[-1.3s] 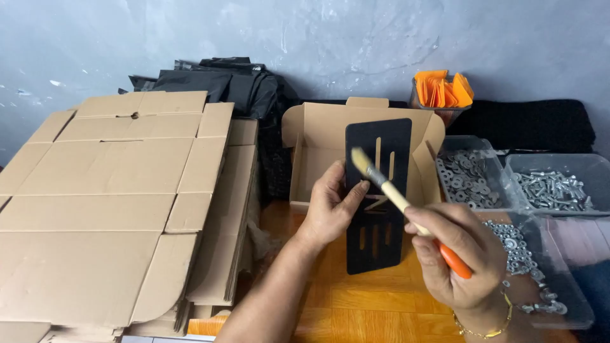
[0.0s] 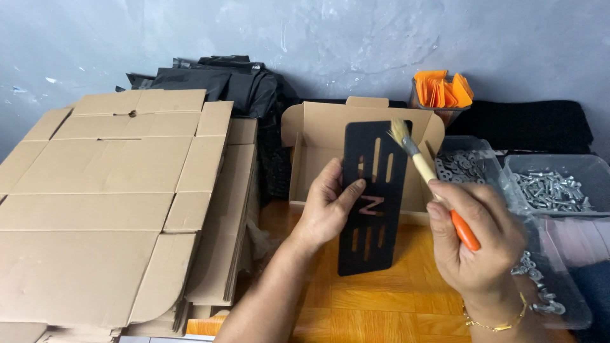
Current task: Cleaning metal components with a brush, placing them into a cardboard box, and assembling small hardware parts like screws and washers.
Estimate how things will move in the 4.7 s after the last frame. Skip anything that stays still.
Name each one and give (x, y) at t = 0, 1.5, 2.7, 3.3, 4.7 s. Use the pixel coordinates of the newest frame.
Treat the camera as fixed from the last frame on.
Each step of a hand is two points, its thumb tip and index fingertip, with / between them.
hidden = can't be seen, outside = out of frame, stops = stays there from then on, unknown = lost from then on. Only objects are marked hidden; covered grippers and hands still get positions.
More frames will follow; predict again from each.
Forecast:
black slotted metal plate with N cutout: (373, 201) (297, 152) (320, 165) (340, 169) (361, 195)
paintbrush with orange-tipped handle: (432, 182) (388, 253) (436, 279) stops
open cardboard mailer box: (335, 155) (335, 155) (335, 155) (335, 155) (361, 163)
left hand: (363, 181)/(364, 167) (274, 160)/(245, 145) (293, 168)/(271, 153) (319, 177)/(304, 170) (371, 231)/(344, 184)
right hand: (434, 206)/(436, 185) (365, 246)/(375, 249) (413, 287)/(404, 245) (378, 225)/(377, 157) (410, 224)/(384, 180)

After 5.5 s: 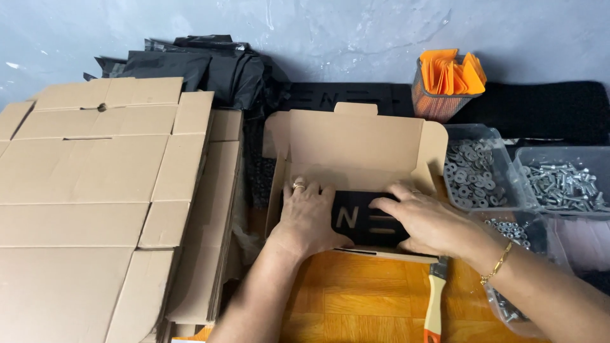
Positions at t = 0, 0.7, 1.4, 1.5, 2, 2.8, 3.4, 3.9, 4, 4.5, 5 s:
black slotted metal plate with N cutout: (347, 217) (355, 224) (354, 227) (355, 226) (356, 225) (359, 194) stops
open cardboard mailer box: (355, 181) (357, 186) (356, 186) (357, 185) (359, 185) (357, 185) (357, 161) stops
left hand: (348, 244)/(329, 197) (358, 234)/(336, 201) (340, 220)/(335, 204) (348, 218)/(337, 202) (349, 215)/(337, 195) (306, 188)/(291, 177) (290, 171)/(284, 152) (301, 164)/(281, 149) (307, 168)/(277, 138) (353, 169)/(350, 159) (404, 212)/(406, 209)
right hand: (404, 248)/(378, 207) (399, 290)/(380, 204) (397, 270)/(392, 213) (398, 266)/(392, 211) (396, 270)/(391, 217) (435, 153)/(437, 137) (439, 134)/(437, 133) (419, 140)/(419, 128) (419, 144)/(419, 130) (499, 114)/(499, 113) (484, 108)/(510, 123)

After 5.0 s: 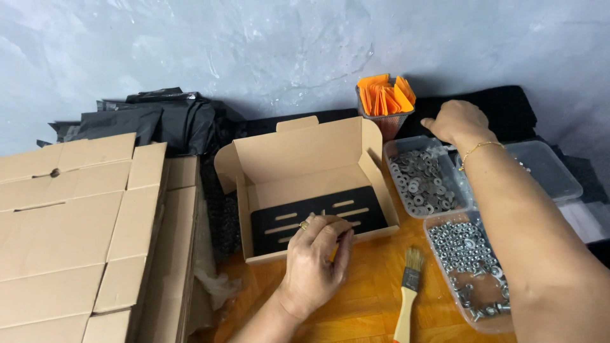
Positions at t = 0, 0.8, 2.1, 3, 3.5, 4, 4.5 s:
paintbrush with orange-tipped handle: (408, 298) (408, 298) (408, 298) (408, 298) (408, 298) (400, 320) (471, 335)
plain black rectangular pad: hidden hidden (455, 110) (359, 210) (352, 237) (357, 277) (344, 275)
left hand: (349, 231)/(350, 228) (345, 229)/(345, 228) (333, 225)/(333, 219) (330, 217)/(328, 235) (305, 249)/(297, 211) (296, 298)/(302, 238) (266, 308)/(281, 252)
right hand: (420, 120)/(446, 130) (419, 126)/(438, 128) (465, 119)/(467, 118) (343, 246)/(346, 245) (354, 297)/(342, 269) (432, 327)/(391, 304) (454, 338)/(451, 324)

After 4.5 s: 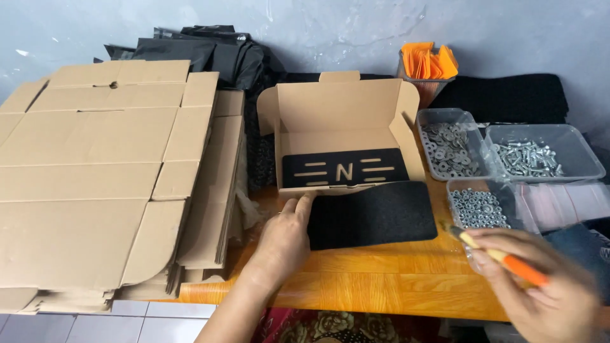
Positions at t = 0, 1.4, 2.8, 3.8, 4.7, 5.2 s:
paintbrush with orange-tipped handle: (491, 252) (429, 202) (365, 245) (345, 222) (384, 203) (373, 221)
plain black rectangular pad: (367, 216) (355, 214) stops
left hand: (290, 236)/(310, 189) (344, 241)/(345, 211) (342, 241)/(337, 209) (307, 227)/(320, 205) (328, 234)/(312, 220) (313, 221)/(312, 214)
right hand: (474, 255)/(472, 244) (423, 203)/(423, 195) (361, 254)/(359, 243) (338, 233)/(332, 218) (382, 215)/(380, 214) (371, 236)/(367, 232)

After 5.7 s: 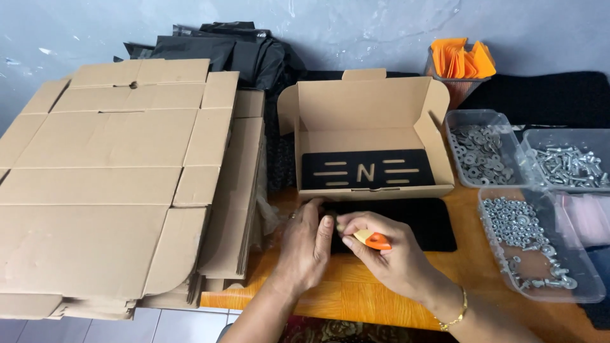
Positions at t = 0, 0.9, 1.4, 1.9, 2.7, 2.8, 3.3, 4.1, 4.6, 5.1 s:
paintbrush with orange-tipped handle: (356, 232) (366, 239) (442, 240) (441, 255) (446, 215) (412, 224) (417, 223) (389, 245) (346, 247) (353, 223)
plain black rectangular pad: (381, 224) (381, 224) (381, 224) (381, 224) (381, 224) (381, 224) (383, 230) (397, 231) stops
left hand: (328, 216)/(323, 201) (340, 223)/(328, 204) (368, 254)/(333, 222) (362, 253)/(333, 227) (358, 245)/(335, 232) (351, 236)/(335, 229) (349, 242)/(327, 218) (350, 245)/(324, 202) (324, 231)/(321, 197) (357, 245)/(322, 201)
right hand: (346, 241)/(347, 236) (352, 251)/(349, 247) (432, 245)/(426, 238) (429, 253)/(431, 246) (441, 212)/(443, 211) (406, 228)/(405, 220) (415, 228)/(415, 220) (380, 250)/(377, 238) (340, 253)/(334, 249) (347, 226)/(344, 222)

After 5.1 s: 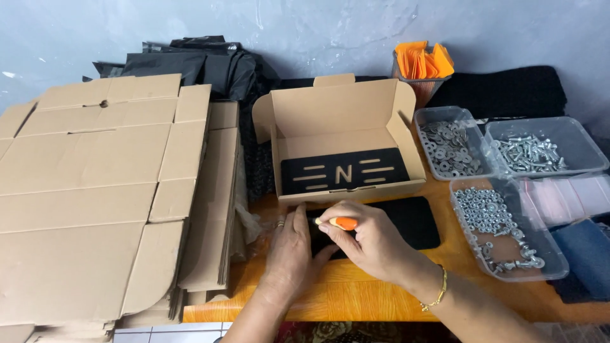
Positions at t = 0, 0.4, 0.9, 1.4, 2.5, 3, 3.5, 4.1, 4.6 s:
paintbrush with orange-tipped handle: (328, 223) (336, 222) (341, 242) (416, 239) (524, 260) (437, 234) (427, 214) (413, 222) (354, 218)
plain black rectangular pad: (370, 227) (369, 239) (372, 237) (359, 234) (394, 222) (379, 241) (371, 239) (375, 228) (386, 228)
left hand: (338, 245)/(301, 205) (350, 275)/(292, 203) (345, 276)/(288, 204) (325, 247)/(306, 217) (332, 250)/(336, 262) (307, 271)/(330, 268) (309, 271)/(327, 267) (304, 253)/(318, 248) (307, 253)/(318, 247)
right hand: (322, 227)/(320, 223) (331, 223)/(327, 223) (331, 240)/(328, 246) (415, 238)/(417, 238) (540, 269)/(536, 253) (431, 227)/(439, 234) (424, 212)/(427, 208) (407, 221)/(409, 217) (352, 222)/(351, 217)

